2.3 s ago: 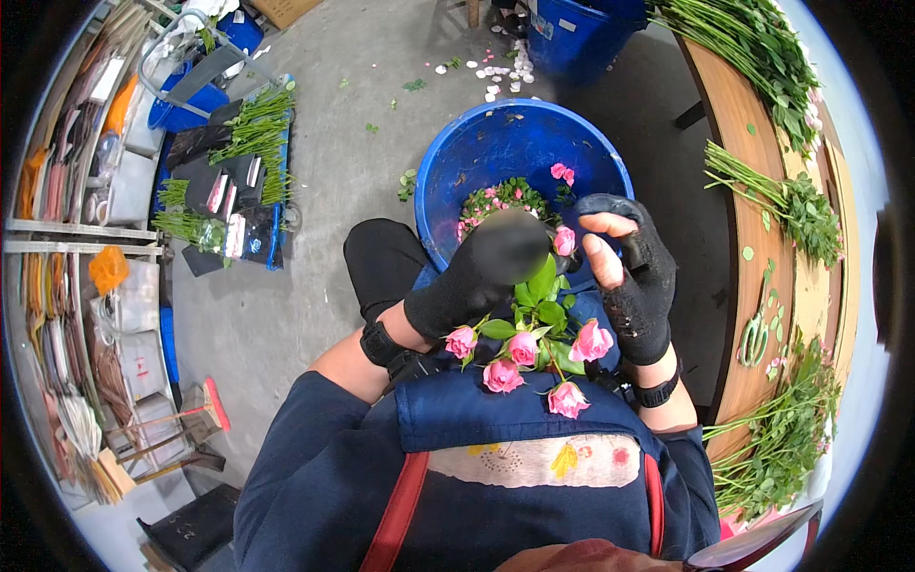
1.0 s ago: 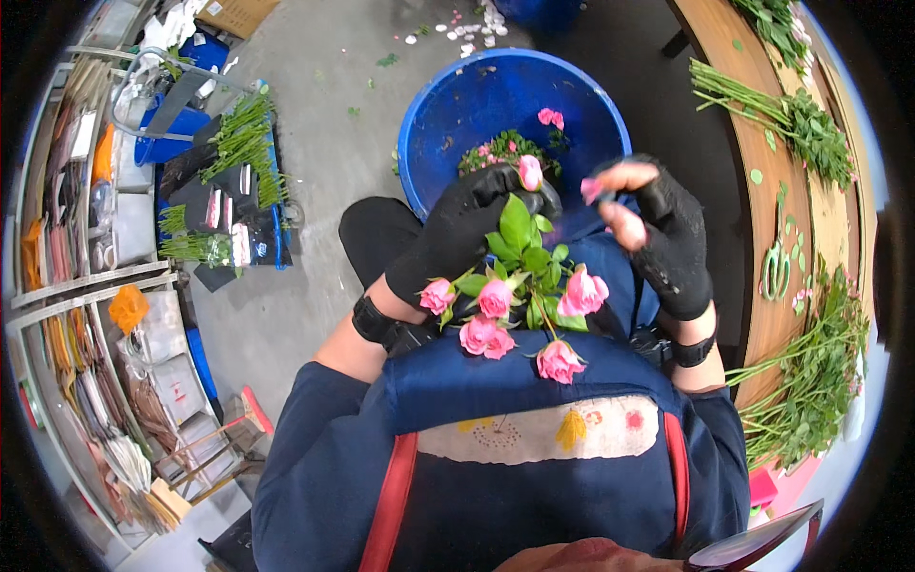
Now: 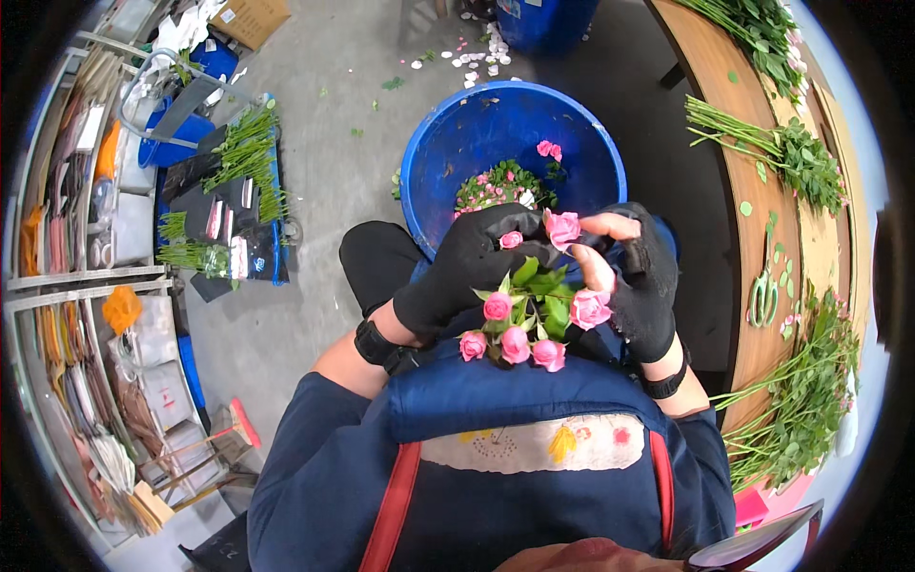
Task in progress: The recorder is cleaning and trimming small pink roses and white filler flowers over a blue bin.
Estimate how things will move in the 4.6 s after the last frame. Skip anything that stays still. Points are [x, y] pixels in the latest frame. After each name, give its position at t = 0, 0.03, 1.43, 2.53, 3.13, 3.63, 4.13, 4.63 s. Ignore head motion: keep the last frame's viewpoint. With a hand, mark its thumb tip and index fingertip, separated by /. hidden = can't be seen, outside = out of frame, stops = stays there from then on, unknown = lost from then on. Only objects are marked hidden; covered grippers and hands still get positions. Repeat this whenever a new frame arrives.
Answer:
left hand: [545, 261]/[555, 234] [545, 260]/[554, 234] [542, 247]/[545, 224] [537, 251]/[539, 222] [539, 261]/[542, 231] [540, 251]/[545, 234] [533, 236]/[548, 224] [541, 247]/[546, 240]
right hand: [576, 250]/[587, 228] [577, 249]/[587, 230] [563, 237]/[577, 232] [575, 233]/[587, 231] [571, 236]/[561, 223] [572, 236]/[569, 225] [589, 216]/[591, 217] [563, 243]/[565, 225]

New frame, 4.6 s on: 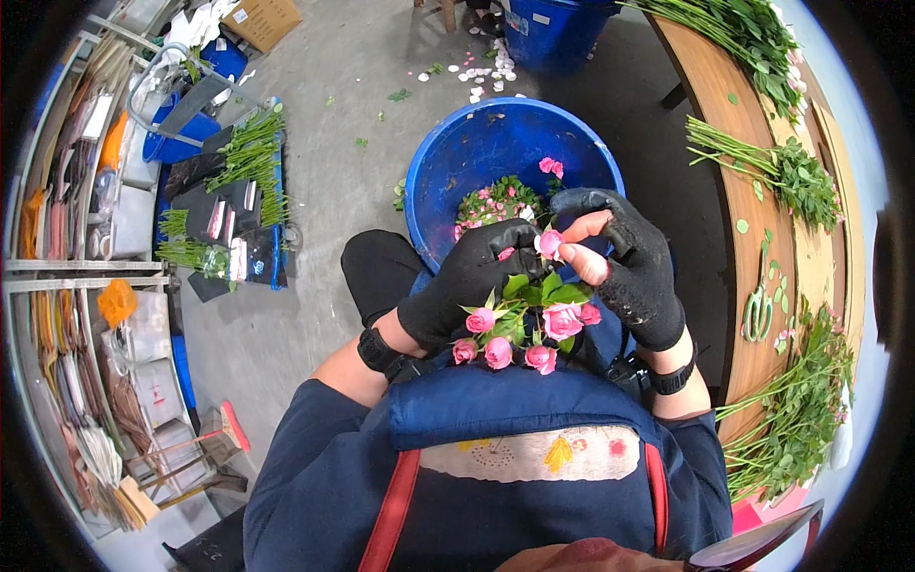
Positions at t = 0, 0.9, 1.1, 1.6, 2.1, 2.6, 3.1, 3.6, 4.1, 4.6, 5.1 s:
pink spray rose stem with many blooms: [529, 306] [526, 304] [526, 296] [518, 286] [544, 293] [540, 291] [537, 282] [534, 281] [523, 273] [504, 261] [519, 325]
left hand: [545, 258]/[549, 253] [542, 250]/[552, 249] [543, 241]/[555, 242] [532, 238]/[546, 227] [549, 273]/[559, 232] [547, 262]/[556, 244] [543, 255]/[548, 231] [543, 256]/[544, 233] [530, 241]/[539, 220] [503, 246]/[514, 203] [545, 275]/[567, 238]
right hand: [567, 255]/[569, 238] [564, 249]/[568, 237] [564, 239]/[566, 231] [580, 270]/[583, 224] [555, 267]/[562, 228] [578, 243]/[581, 231] [576, 246]/[588, 233] [559, 242]/[574, 235] [610, 220]/[607, 190] [542, 282]/[532, 254] [539, 300]/[528, 271]

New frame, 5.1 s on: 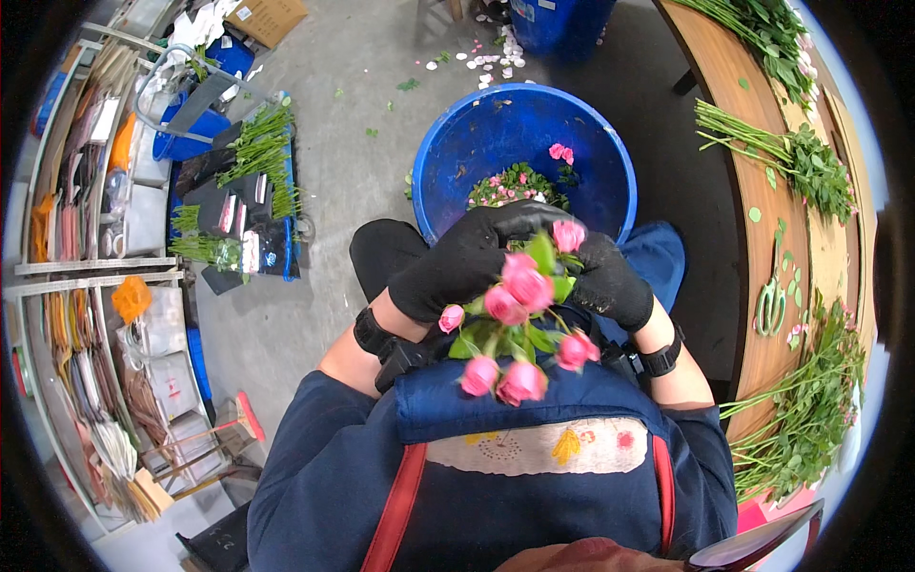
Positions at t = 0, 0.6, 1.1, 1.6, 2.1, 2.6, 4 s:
pink spray rose stem with many blooms: [520, 315] [556, 315] [555, 315] [548, 313] stops
left hand: [543, 264]/[569, 226] [548, 255]/[561, 223] [551, 252]/[562, 232] [546, 247]/[556, 219] [546, 245]/[552, 217] [548, 246]/[551, 219] [550, 236]/[559, 231]
right hand: [542, 289]/[532, 260] [580, 251]/[589, 229] [584, 238]/[588, 229] [573, 239]/[586, 225] [572, 243]/[584, 231] [585, 227]/[593, 210] [571, 228]/[570, 212]

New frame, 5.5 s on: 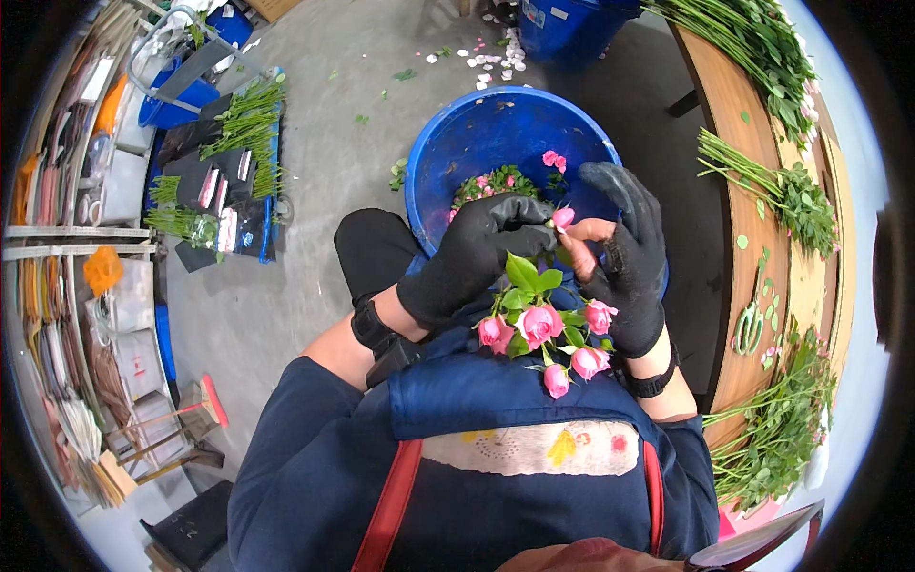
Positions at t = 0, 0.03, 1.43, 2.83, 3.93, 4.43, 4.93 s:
pink spray rose stem with many blooms: [546, 309] [545, 309] [565, 162] [565, 177] [546, 167] [533, 151] [531, 148]
left hand: [543, 233]/[552, 230] [543, 232]/[552, 229] [515, 220]/[513, 193] [545, 245]/[544, 218] [541, 233]/[537, 209] [535, 226]/[534, 208] [533, 227]/[532, 207]
right hand: [568, 238]/[575, 220] [570, 240]/[578, 223] [554, 209]/[556, 199] [568, 236]/[573, 223] [571, 237]/[581, 221] [553, 226]/[568, 221] [577, 221]/[583, 215]

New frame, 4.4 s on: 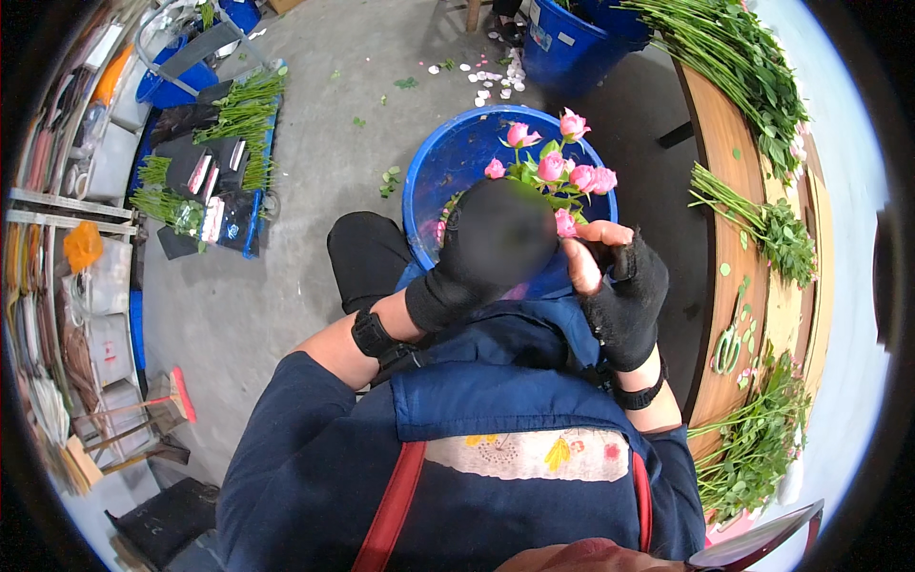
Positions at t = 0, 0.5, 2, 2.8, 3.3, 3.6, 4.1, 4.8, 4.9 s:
pink spray rose stem with many blooms: [555, 172] [553, 169] [538, 176] [546, 181] [544, 188] [552, 202] [554, 188] [529, 188] [530, 185]
left hand: [547, 242]/[549, 225] [546, 243]/[547, 224] [543, 242]/[542, 228] [546, 249]/[541, 229] [544, 257]/[537, 232] [534, 262]/[534, 241] [513, 239]/[507, 206] [531, 244]/[533, 227] [519, 240]/[531, 226]
right hand: [567, 243]/[581, 240] [588, 241]/[594, 236] [552, 256]/[561, 244] [574, 264]/[583, 260] [579, 260]/[586, 254] [539, 277]/[543, 240] [532, 246]/[528, 223] [528, 250]/[534, 230] [528, 253]/[534, 231]

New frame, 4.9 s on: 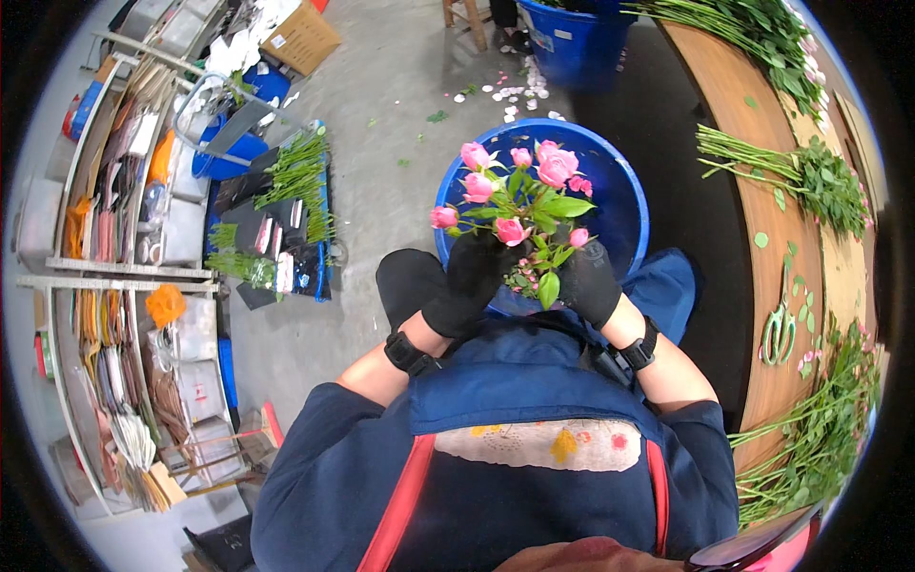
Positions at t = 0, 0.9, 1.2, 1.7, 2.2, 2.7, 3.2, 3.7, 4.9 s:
pink spray rose stem with many blooms: [518, 200] [858, 403] hidden hidden hidden hidden hidden hidden hidden
slender pink spray rose stem: hidden hidden hidden [801, 190] [635, 47] [475, 75] [426, 108] [457, 150] [459, 199]
left hand: [513, 256]/[525, 240] [485, 220]/[495, 210] [490, 231]/[500, 221] [471, 229]/[484, 222] [552, 133]/[560, 108] [533, 201]/[545, 197] [471, 166]/[482, 149] [503, 218]/[499, 215] [487, 228]/[488, 195]
right hand: [532, 265]/[536, 243] [829, 397]/[836, 395] [827, 283]/[825, 285] [789, 176]/[785, 177] [602, 207]/[608, 207] [537, 235]/[543, 229] [536, 245]/[540, 237] [501, 206]/[514, 200] [500, 233]/[503, 220]

